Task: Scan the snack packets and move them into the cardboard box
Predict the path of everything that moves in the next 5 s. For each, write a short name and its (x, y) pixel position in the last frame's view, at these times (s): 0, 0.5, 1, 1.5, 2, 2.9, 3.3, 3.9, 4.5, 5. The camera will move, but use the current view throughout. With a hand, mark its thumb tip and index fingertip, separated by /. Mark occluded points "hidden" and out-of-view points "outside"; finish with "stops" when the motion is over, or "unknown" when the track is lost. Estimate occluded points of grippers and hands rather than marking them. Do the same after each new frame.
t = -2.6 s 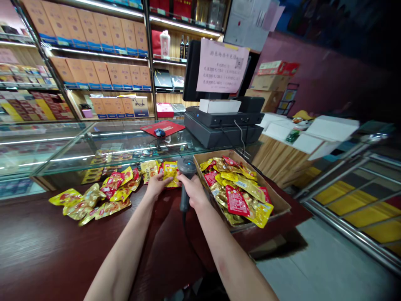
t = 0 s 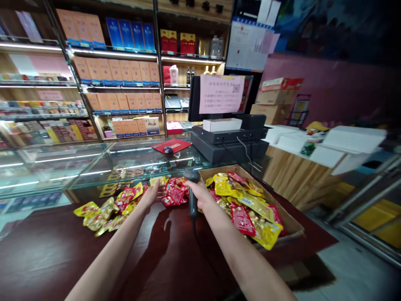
dark gray barcode scanner: (192, 186) (181, 196) (185, 207) (177, 214) (177, 216) (190, 207) (236, 200) (272, 190) (172, 191) (168, 194)
red snack packet: (174, 194) (171, 195) (171, 197) (171, 195) (173, 196) (177, 202) (213, 199) (238, 180) stops
gold snack packet: (158, 181) (158, 181) (158, 181) (158, 181) (158, 181) (158, 181) (158, 181) (158, 181) (158, 181) (165, 188)
left hand: (161, 180)/(167, 187) (165, 194)/(166, 195) (171, 197)/(168, 192) (169, 199)/(167, 192) (169, 200)/(167, 193) (176, 201)/(176, 195) (209, 186)/(213, 189) (229, 176)/(234, 179) (148, 188)/(151, 187) unknown
right hand: (184, 183)/(186, 185) (173, 192)/(174, 191) (177, 204)/(177, 200) (168, 213)/(169, 220) (168, 215)/(171, 223) (181, 206)/(181, 201) (226, 195)/(224, 192) (260, 185)/(257, 182) (164, 191)/(166, 191) (160, 193)/(160, 192)

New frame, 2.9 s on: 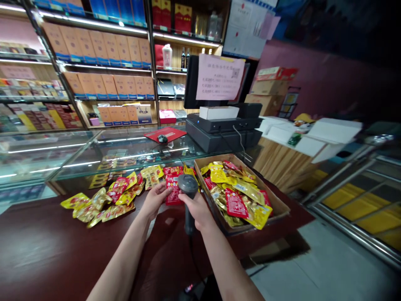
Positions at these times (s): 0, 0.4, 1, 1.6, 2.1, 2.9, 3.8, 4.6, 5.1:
dark gray barcode scanner: (188, 195) (234, 186) (269, 176) (168, 180) (164, 183) (192, 192) (176, 190) (188, 184) (210, 179)
red snack packet: (174, 190) (209, 186) (233, 168) stops
gold snack packet: (151, 176) (151, 176) (151, 176) (151, 176) (160, 180) (177, 190) (168, 168) (173, 175) (193, 176)
left hand: (173, 189)/(173, 183) (207, 174)/(211, 176) (227, 164)/(231, 166) (143, 178)/(146, 177) unknown
right hand: (179, 193)/(179, 189) (225, 182)/(222, 179) (258, 171)/(255, 169) (160, 179)/(162, 180) (156, 182)/(156, 180) (185, 189)/(183, 186) (165, 192)/(168, 202) (178, 183)/(178, 179) (202, 176)/(202, 175)

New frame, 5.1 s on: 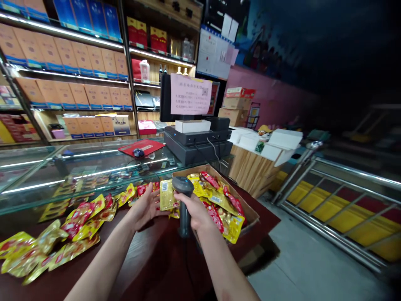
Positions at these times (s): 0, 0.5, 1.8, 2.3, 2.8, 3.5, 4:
dark gray barcode scanner: (184, 196) hidden (149, 219) (145, 214) (156, 198) (142, 210) (143, 210)
gold snack packet: (167, 195) (199, 171) (210, 169) stops
red snack packet: hidden hidden (142, 212) (139, 214) (145, 201) (142, 196) (143, 196)
left hand: (154, 184)/(170, 187) (197, 154)/(199, 161) (140, 214)/(137, 213) (136, 217)/(138, 200) (138, 201)/(132, 204) (138, 199)/(137, 193) (138, 200)/(137, 195)

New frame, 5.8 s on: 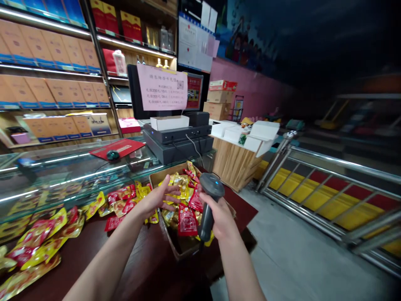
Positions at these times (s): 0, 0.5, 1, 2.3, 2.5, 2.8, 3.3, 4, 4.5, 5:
dark gray barcode scanner: (210, 199) (127, 215) (102, 206) (133, 234) (129, 234) (111, 235) (98, 246) (103, 241) (156, 208) (206, 183)
yellow snack packet: (94, 206) (94, 206) (94, 205) (118, 243) (117, 236) (105, 218) (99, 220) (98, 221) (136, 214) (173, 192)
left hand: (169, 177)/(182, 188) (76, 204)/(99, 207) (94, 211)/(95, 199) (115, 242)/(112, 237) (115, 235)/(117, 225) (104, 219)/(101, 212) (94, 223)/(95, 214) (95, 224)/(98, 214) (119, 200)/(134, 207) (169, 167)/(179, 182)
right hand: (201, 193)/(201, 187) (114, 214)/(118, 207) (91, 204)/(95, 202) (120, 235)/(122, 227) (116, 236)/(118, 228) (93, 241)/(95, 244) (81, 253)/(86, 263) (84, 248)/(88, 248) (144, 208)/(143, 204) (196, 183)/(195, 182)

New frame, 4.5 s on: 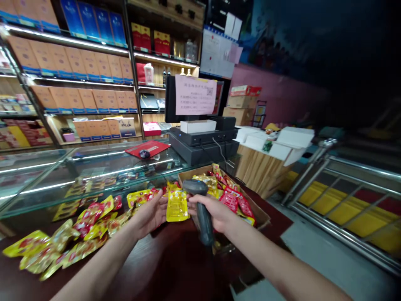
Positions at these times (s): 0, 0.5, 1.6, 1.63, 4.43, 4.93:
dark gray barcode scanner: (200, 201) (244, 184) (153, 212) (152, 212) (225, 180) (222, 182)
yellow snack packet: (177, 206) (207, 190) (218, 199) stops
gold snack packet: hidden hidden (142, 212) (141, 213) (206, 179) (205, 188)
left hand: (165, 191)/(176, 199) (205, 166)/(213, 181) (134, 220)/(138, 214) (134, 219)/(138, 214) (191, 163)/(203, 176) (174, 173)/(182, 181)
right hand: (189, 200)/(187, 196) (233, 183)/(232, 182) (146, 213)/(148, 212) (146, 213)/(147, 212) (216, 174)/(219, 175) (214, 179)/(218, 180)

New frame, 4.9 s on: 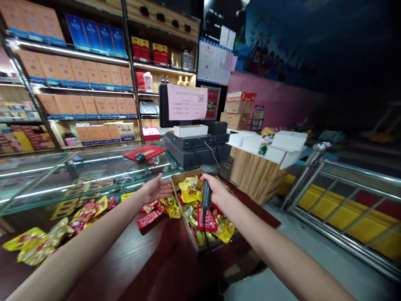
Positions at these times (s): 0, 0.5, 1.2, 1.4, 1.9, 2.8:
dark gray barcode scanner: (207, 181) (162, 217) (153, 203) (151, 200) (146, 199) (148, 191)
red snack packet: (151, 206) (136, 206) (129, 203) (130, 198) (123, 187) (123, 186)
left hand: (163, 173)/(172, 182) (148, 213)/(143, 214) (144, 202)/(143, 197) (144, 197)/(143, 193) (140, 189)/(141, 185) (139, 189)/(140, 186)
right hand: (200, 179)/(203, 180) (155, 213)/(156, 214) (145, 202)/(145, 202) (144, 198)/(144, 200) (138, 199)/(139, 202) (141, 190)/(142, 190)

